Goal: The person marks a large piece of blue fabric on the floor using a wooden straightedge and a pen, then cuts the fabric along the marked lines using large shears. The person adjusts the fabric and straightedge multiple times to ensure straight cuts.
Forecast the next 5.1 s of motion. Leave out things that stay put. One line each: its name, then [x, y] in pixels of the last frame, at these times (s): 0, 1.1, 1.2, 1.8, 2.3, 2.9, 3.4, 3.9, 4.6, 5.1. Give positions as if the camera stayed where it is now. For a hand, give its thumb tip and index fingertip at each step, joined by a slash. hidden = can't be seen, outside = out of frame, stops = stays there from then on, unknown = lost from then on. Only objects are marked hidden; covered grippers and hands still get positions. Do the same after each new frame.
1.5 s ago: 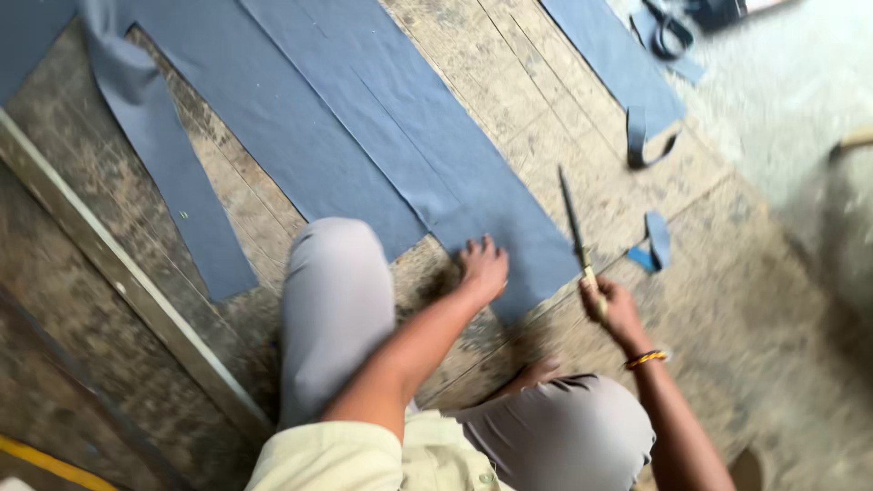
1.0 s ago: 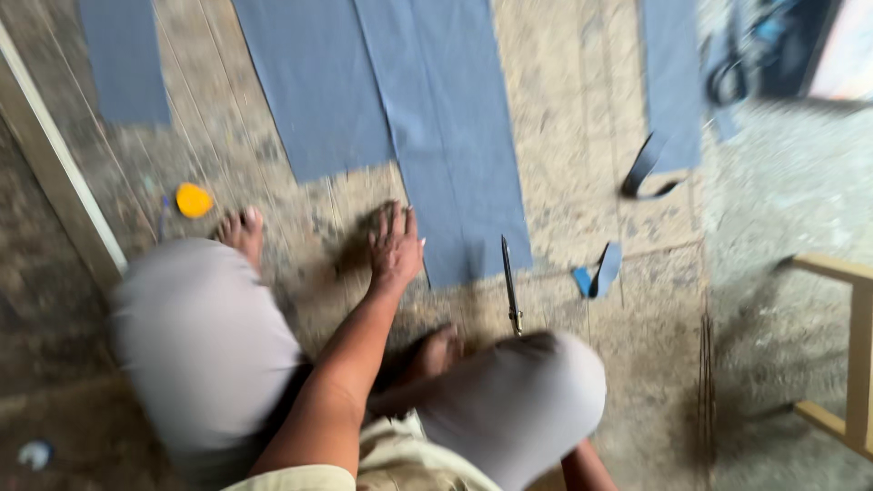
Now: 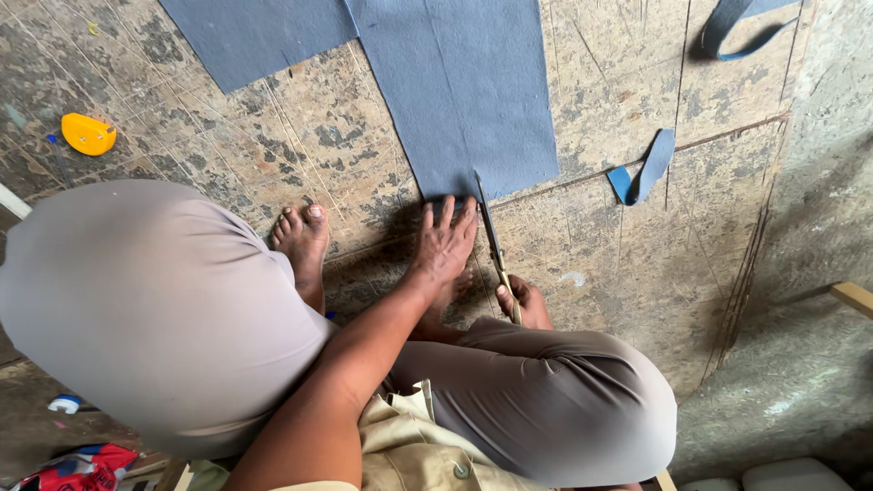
large brass-handled shears: [495, 250] [495, 233] [495, 232] [494, 228] [494, 230] [496, 234] [494, 230] [492, 215] [485, 189] [478, 164]
left hand: [465, 237]/[476, 208] [462, 242]/[480, 214] [461, 242]/[480, 214] [459, 240]/[478, 215] [462, 242]/[479, 215] [463, 240]/[481, 212] [462, 241]/[480, 214] [462, 243]/[480, 216] [462, 249]/[463, 239] [463, 249]/[471, 241]
right hand: [499, 288]/[505, 301] [499, 273]/[504, 280] [499, 272]/[503, 277] [498, 264]/[504, 273] [500, 266]/[505, 276] [500, 268]/[504, 281] [497, 266]/[508, 283] [496, 256]/[503, 271] [489, 229]/[496, 246] [482, 205]/[484, 225]

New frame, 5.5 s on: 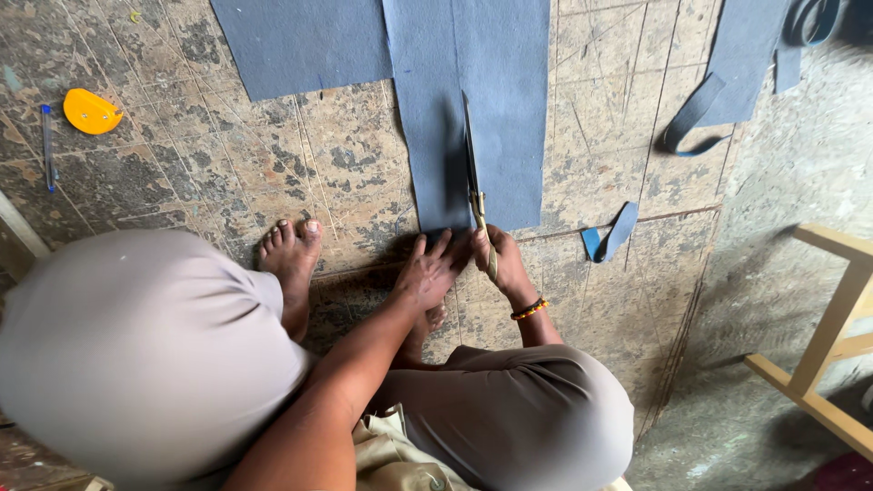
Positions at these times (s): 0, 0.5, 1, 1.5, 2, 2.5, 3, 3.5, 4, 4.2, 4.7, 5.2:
large brass-handled shears: [475, 188] [473, 167] [472, 131] [467, 90] [462, 46] [456, 1] [453, 2] outside outside outside outside outside
left hand: [450, 275]/[474, 249] [450, 279]/[474, 243] [443, 286]/[473, 242] [455, 295]/[472, 244] [464, 301]/[473, 247] [467, 292]/[471, 247] [441, 271]/[443, 236] outside outside outside outside outside
right hand: [476, 228]/[475, 249] [473, 203]/[471, 226] [473, 172]/[472, 199] [469, 137]/[466, 168] [467, 91]/[464, 131] [461, 49]/[459, 96] [456, 38]/[457, 90] [470, 21]/[472, 84] [451, 6]/[453, 55] outside/[450, 43] outside/[449, 31] outside

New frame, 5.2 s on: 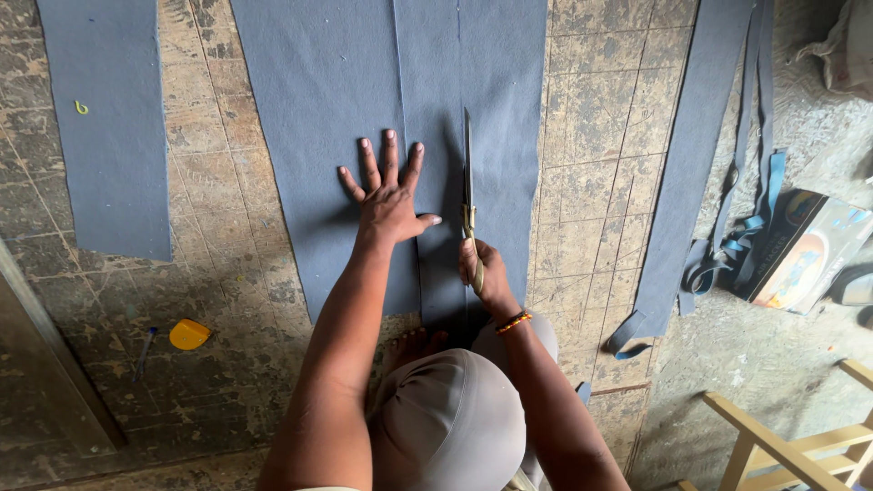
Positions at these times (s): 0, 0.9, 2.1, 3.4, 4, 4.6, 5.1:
large brass-handled shears: [468, 205] [470, 190] [472, 143] [467, 102] [466, 47] outside outside
left hand: [437, 223]/[418, 144] [435, 152]/[397, 76] [435, 156]/[412, 78] [436, 155]/[412, 77] [436, 158]/[411, 82] [435, 156]/[410, 83] [435, 157]/[411, 91]
right hand: [465, 238]/[463, 263] [466, 223]/[464, 250] [469, 177]/[467, 207] [466, 132]/[464, 170] [464, 82]/[461, 123] [467, 7]/[459, 63] outside/[459, 19]

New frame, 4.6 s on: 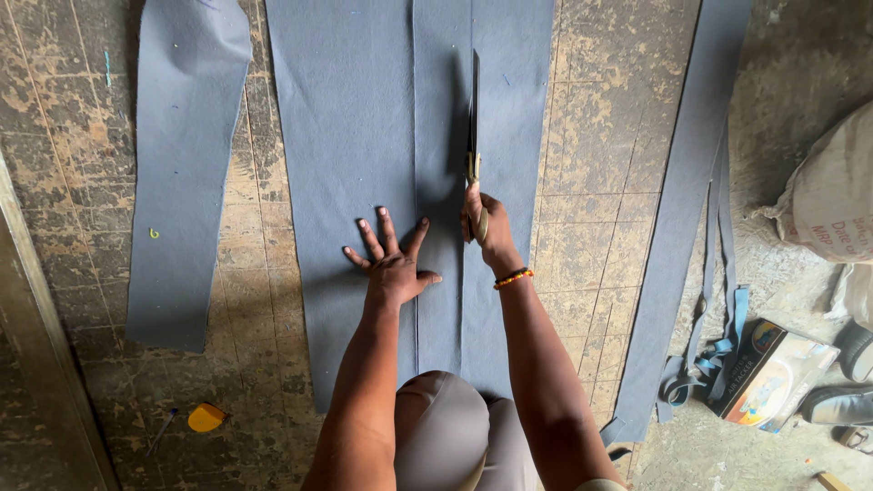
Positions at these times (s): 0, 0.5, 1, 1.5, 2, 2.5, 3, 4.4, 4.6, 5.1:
large brass-handled shears: [473, 154] [474, 118] [474, 78] [476, 30] outside [484, 9] [691, 119] outside [723, 2] outside
wide blue fabric piece with a narrow tail: [348, 157] [348, 157] [348, 157] [348, 157] [348, 157] [348, 157] [348, 157] [348, 157] [317, 162] [343, 175]
left hand: [439, 281]/[423, 220] [439, 281]/[423, 224] [440, 283]/[422, 231] [444, 281]/[423, 242] [407, 265]/[425, 239] [407, 257]/[425, 230] [415, 264]/[423, 222] outside outside outside
right hand: [473, 185]/[464, 217] [474, 150]/[467, 185] [472, 109]/[467, 148] [473, 67]/[470, 108] [474, 22]/[472, 69] [478, 53]/[476, 84] [705, 169]/[725, 164] [758, 14]/[778, 17] [755, 41]/[773, 44] [807, 13]/[806, 16]

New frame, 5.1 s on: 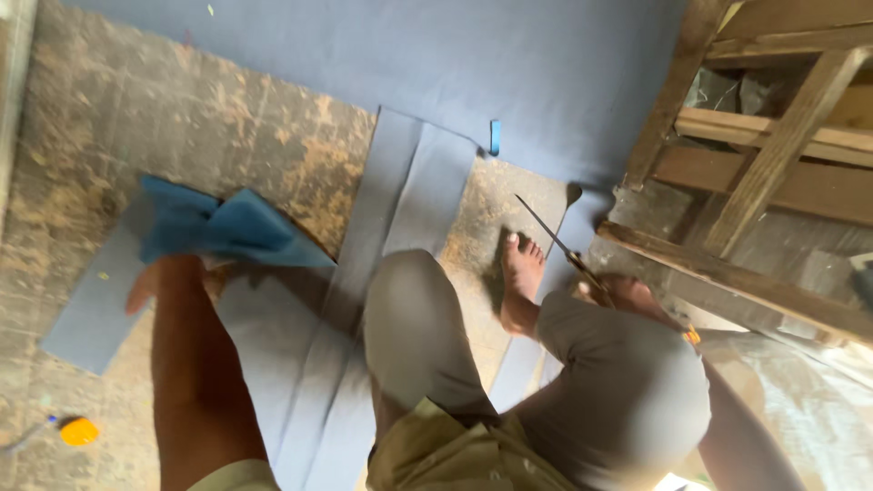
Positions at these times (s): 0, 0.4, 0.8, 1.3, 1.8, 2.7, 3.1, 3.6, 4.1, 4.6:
large brass-handled shears: [569, 254] [538, 211] [540, 193] [530, 180] [519, 175] [509, 168] [494, 162] [485, 160] [481, 157] [463, 152]
wide blue fabric piece with a narrow tail: [259, 293] [274, 265] stops
left hand: [228, 153]/[217, 145] [439, 168]/[410, 152] [440, 157]/[402, 142] [450, 159]/[419, 147] [454, 155]/[420, 147] stops
right hand: [590, 291]/[597, 289] [561, 243]/[577, 247] [567, 225]/[579, 228] [568, 205]/[577, 214] [555, 200]/[566, 205] [543, 192]/[564, 193] [532, 187]/[543, 191] [519, 183]/[538, 187] [515, 180]/[531, 185] [497, 173]/[518, 179]

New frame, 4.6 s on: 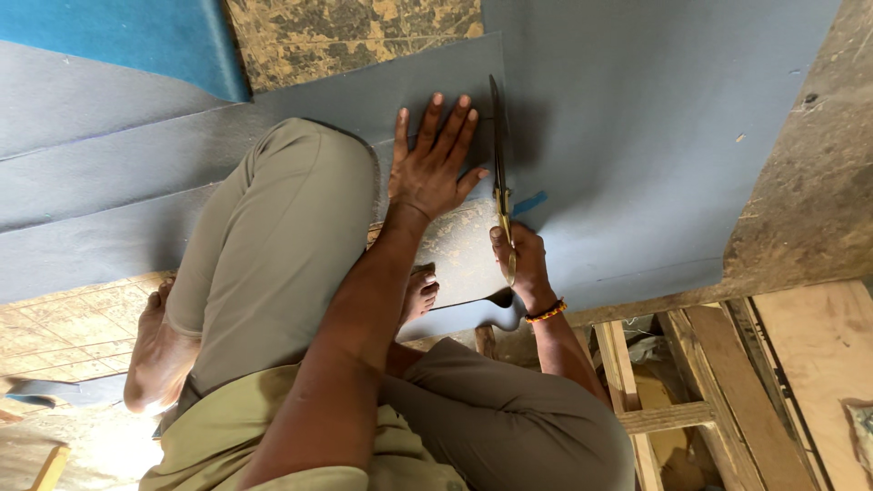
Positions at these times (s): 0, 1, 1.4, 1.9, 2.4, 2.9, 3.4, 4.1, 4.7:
large brass-handled shears: [501, 190] [499, 160] [497, 146] [620, 216] [628, 212] [596, 216] stops
long blue fabric strip: [188, 153] [188, 153] [188, 153] [188, 153] [188, 153] [188, 153] [188, 153] [42, 185] [64, 255]
thin blue fabric offcut: [528, 203] [528, 203] [528, 203] [528, 203] [554, 196] [509, 271] stops
left hand: [486, 170]/[473, 111] [485, 169]/[473, 114] [484, 169]/[471, 113] [494, 156]/[496, 107] [494, 187]/[503, 178] [369, 144]/[381, 137] outside outside outside
right hand: [493, 230]/[498, 251] [491, 205]/[496, 226] [488, 196]/[497, 222] [572, 240]/[577, 249] [573, 248]/[593, 250] [494, 198]/[507, 176] [447, 160]/[464, 108] [470, 81]/[473, 63] [499, 165]/[501, 154]

